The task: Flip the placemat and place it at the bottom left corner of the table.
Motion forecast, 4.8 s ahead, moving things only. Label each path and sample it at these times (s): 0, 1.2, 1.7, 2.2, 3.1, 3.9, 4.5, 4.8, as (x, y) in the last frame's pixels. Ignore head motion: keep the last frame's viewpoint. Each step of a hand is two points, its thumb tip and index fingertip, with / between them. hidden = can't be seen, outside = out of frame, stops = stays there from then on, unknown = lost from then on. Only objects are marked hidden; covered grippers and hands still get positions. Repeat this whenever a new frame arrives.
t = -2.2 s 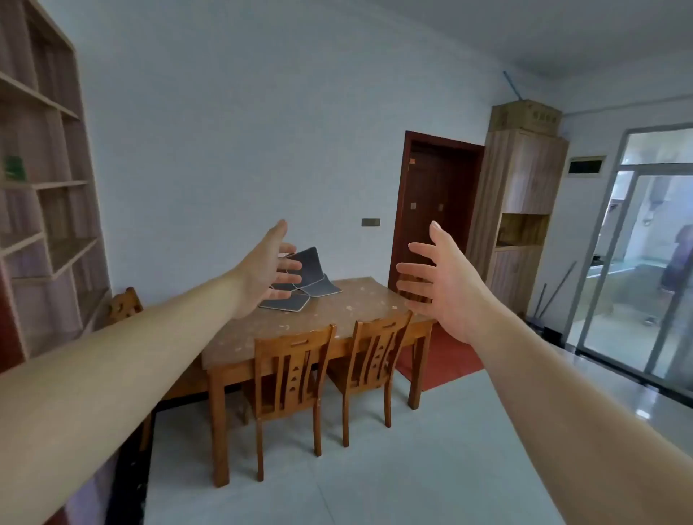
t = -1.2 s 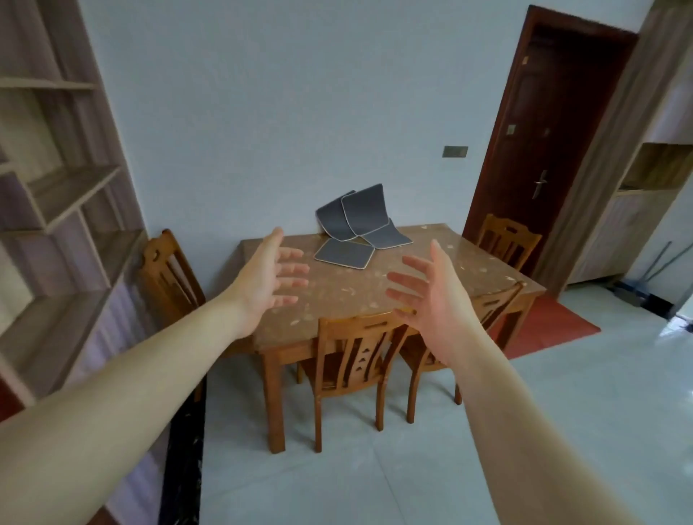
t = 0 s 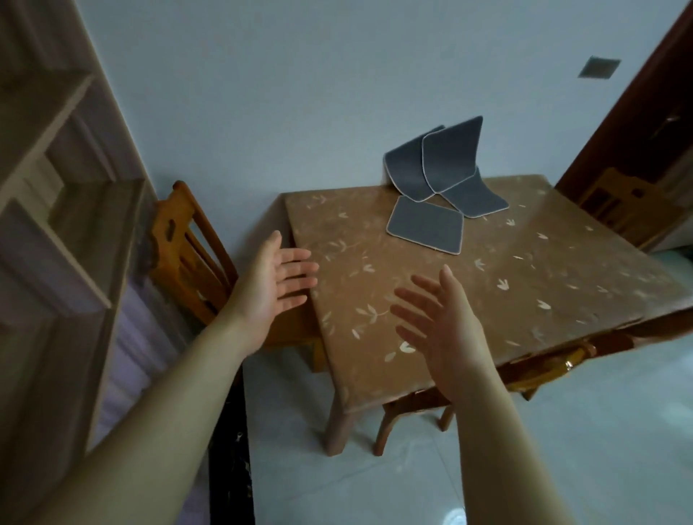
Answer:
placemat with blue wildflowers: (426, 224) (426, 224) (426, 224) (426, 224) (420, 232) (410, 240) (416, 205) (366, 230)
left hand: (274, 234)/(309, 252) (388, 185)/(393, 201) (378, 209)/(380, 227) (392, 219)/(392, 225) (385, 240)/(385, 242) (380, 253)/(383, 255) (390, 194)/(396, 193) (325, 215)/(328, 218)
right hand: (444, 268)/(410, 278) (441, 199)/(424, 205) (427, 219)/(413, 224) (432, 215)/(418, 222) (442, 241)/(426, 244) (451, 269)/(432, 270) (428, 265)/(410, 266) (401, 248)/(387, 249)

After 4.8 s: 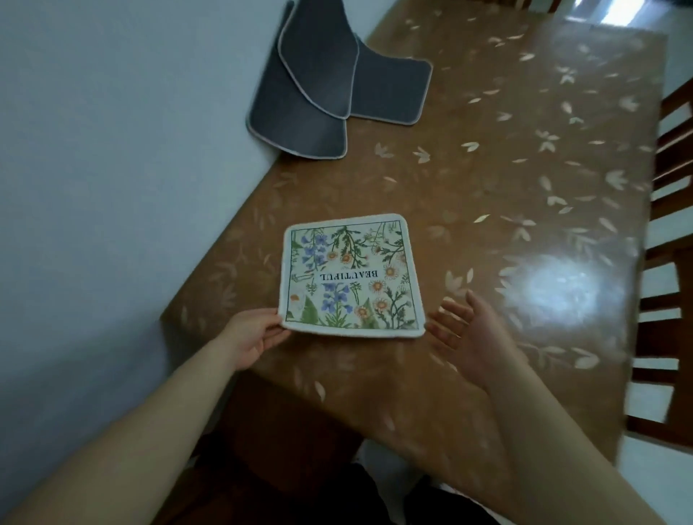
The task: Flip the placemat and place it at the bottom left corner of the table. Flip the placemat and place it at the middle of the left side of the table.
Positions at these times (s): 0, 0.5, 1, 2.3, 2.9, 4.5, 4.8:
placemat with blue wildflowers: (350, 276) (337, 284) (333, 285) (339, 290) (321, 296) stops
placemat with pink and yellow flowers: (290, 114) (290, 114) (290, 114) (290, 114) (290, 114) (299, 104) (305, 93)
left hand: (284, 321)/(289, 315) (256, 291)/(272, 304) (262, 298)/(278, 309) (272, 235)/(277, 257) (254, 262)/(253, 293) (244, 133)/(243, 140) (269, 113)/(265, 119)
right hand: (462, 293)/(437, 306) (428, 306)/(415, 322) (417, 314)/(400, 326) (422, 312)/(406, 322) (392, 311)/(375, 321) (410, 239)/(388, 246) (427, 235)/(402, 241)

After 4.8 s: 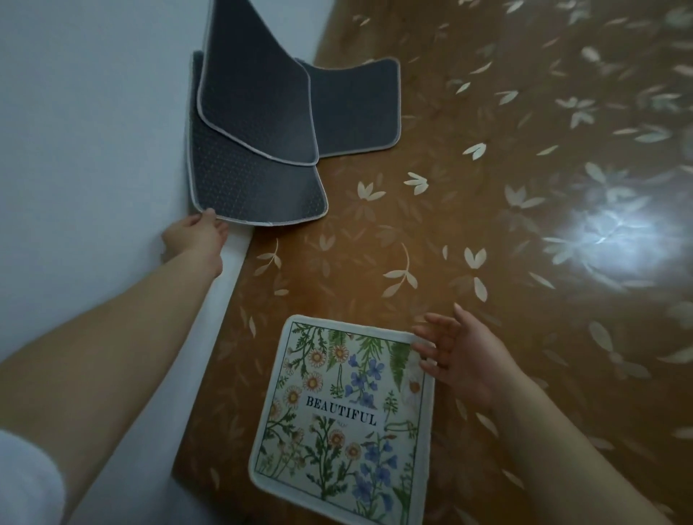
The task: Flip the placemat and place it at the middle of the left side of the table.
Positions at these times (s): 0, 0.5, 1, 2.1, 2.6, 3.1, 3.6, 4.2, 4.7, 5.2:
placemat with pink and yellow flowers: (249, 171) (277, 251) (311, 322) (543, 351) (489, 322) (486, 318) (549, 331) (604, 345) (599, 343) (583, 316)
left hand: (214, 212)/(214, 218) (258, 313)/(253, 318) (265, 377)/(266, 376) (488, 389)/(485, 412) (380, 315)/(392, 331) (386, 290)/(394, 310) (437, 291)/(456, 324) (504, 299)/(508, 327) (509, 306)/(512, 331) (590, 319)/(589, 340)
right hand: (451, 308)/(421, 320) (472, 372)/(432, 384) (553, 448)/(493, 452) outside (665, 363)/(618, 370) (640, 338)/(600, 358) outside/(671, 390) outside outside outside

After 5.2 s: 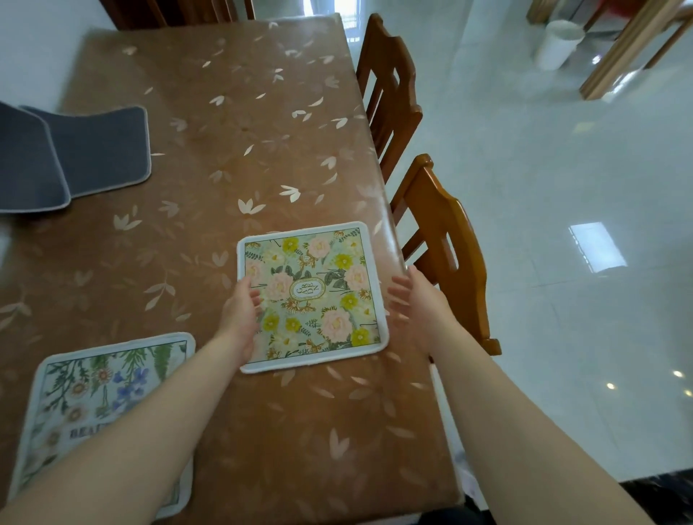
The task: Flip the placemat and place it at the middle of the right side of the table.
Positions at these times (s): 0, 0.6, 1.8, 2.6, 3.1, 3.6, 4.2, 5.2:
placemat with green leaves: (97, 149) (97, 149) (97, 149) (97, 149) (97, 149) (97, 149) (99, 148) (237, 88)
left hand: (250, 275)/(268, 291) (548, 206)/(555, 221) outside outside outside (143, 25)/(149, 42) (155, 56)/(159, 64) (265, 88)/(272, 86)
right hand: (407, 269)/(389, 281) outside/(667, 222) outside outside outside (131, 58)/(142, 84) (128, 93)/(129, 105) (276, 61)/(276, 67)

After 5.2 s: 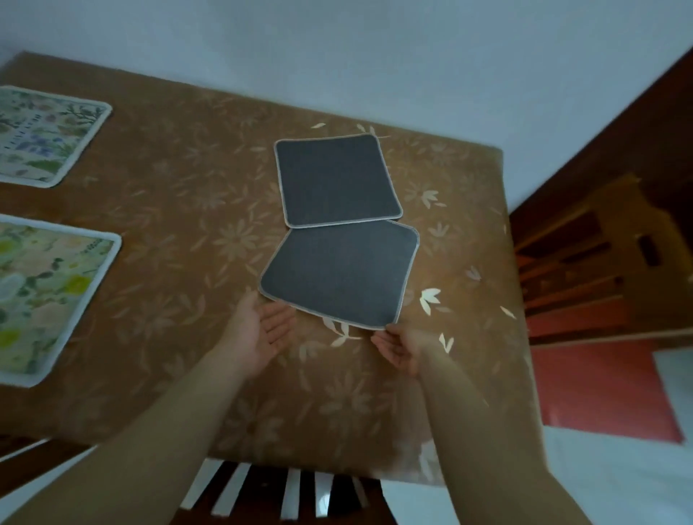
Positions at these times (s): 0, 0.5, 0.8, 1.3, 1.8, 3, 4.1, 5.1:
placemat with green leaves: (344, 271) (343, 282) (343, 282) (348, 274) (345, 279) (271, 333) (291, 330) (294, 341)
left hand: (256, 286)/(290, 305) (239, 279)/(262, 298) (239, 269)/(259, 292) (258, 294)/(265, 280) (249, 298)/(257, 288) (160, 252)/(164, 256) (231, 250)/(225, 254) (200, 303)/(223, 341)
right hand: (383, 331)/(378, 331) (414, 344)/(396, 349) (411, 339)/(394, 342) (392, 330)/(396, 322) (402, 345)/(400, 335) (382, 289)/(381, 293) (376, 282)/(373, 267) (365, 348)/(365, 366)

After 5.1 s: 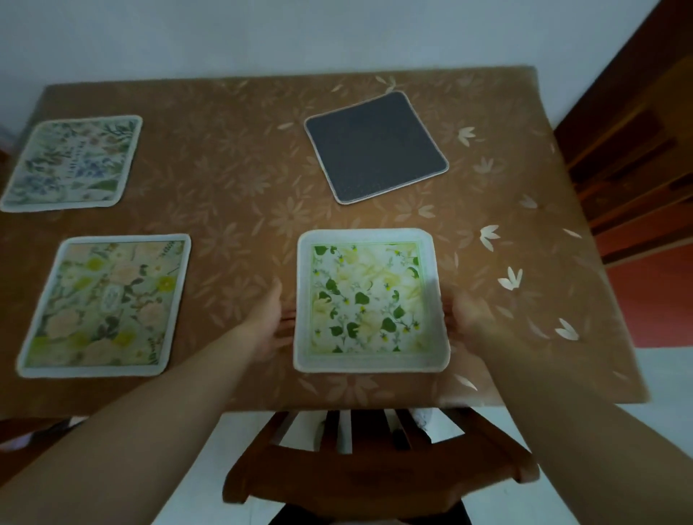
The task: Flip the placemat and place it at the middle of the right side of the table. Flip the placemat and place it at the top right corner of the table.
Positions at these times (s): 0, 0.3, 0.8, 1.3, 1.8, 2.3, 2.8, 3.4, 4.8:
white placemat with pale roses: (375, 146) (375, 146) (375, 146) (375, 146) (375, 146) (375, 146) (381, 138) (383, 145) (436, 204)
left hand: (280, 279)/(306, 311) (285, 290)/(306, 317) (304, 264)/(327, 286) (398, 240)/(361, 221) (372, 233)/(331, 231) (368, 236)/(330, 229) (368, 236)/(331, 231) (370, 235)/(332, 232) (371, 240)/(332, 240)
right hand: (442, 292)/(447, 308) (447, 298)/(444, 314) (474, 279)/(452, 297) (440, 230)/(441, 207) (390, 214)/(381, 186) (342, 203)/(343, 174) (346, 184)/(341, 182) (358, 175)/(351, 174) (503, 179)/(508, 172)

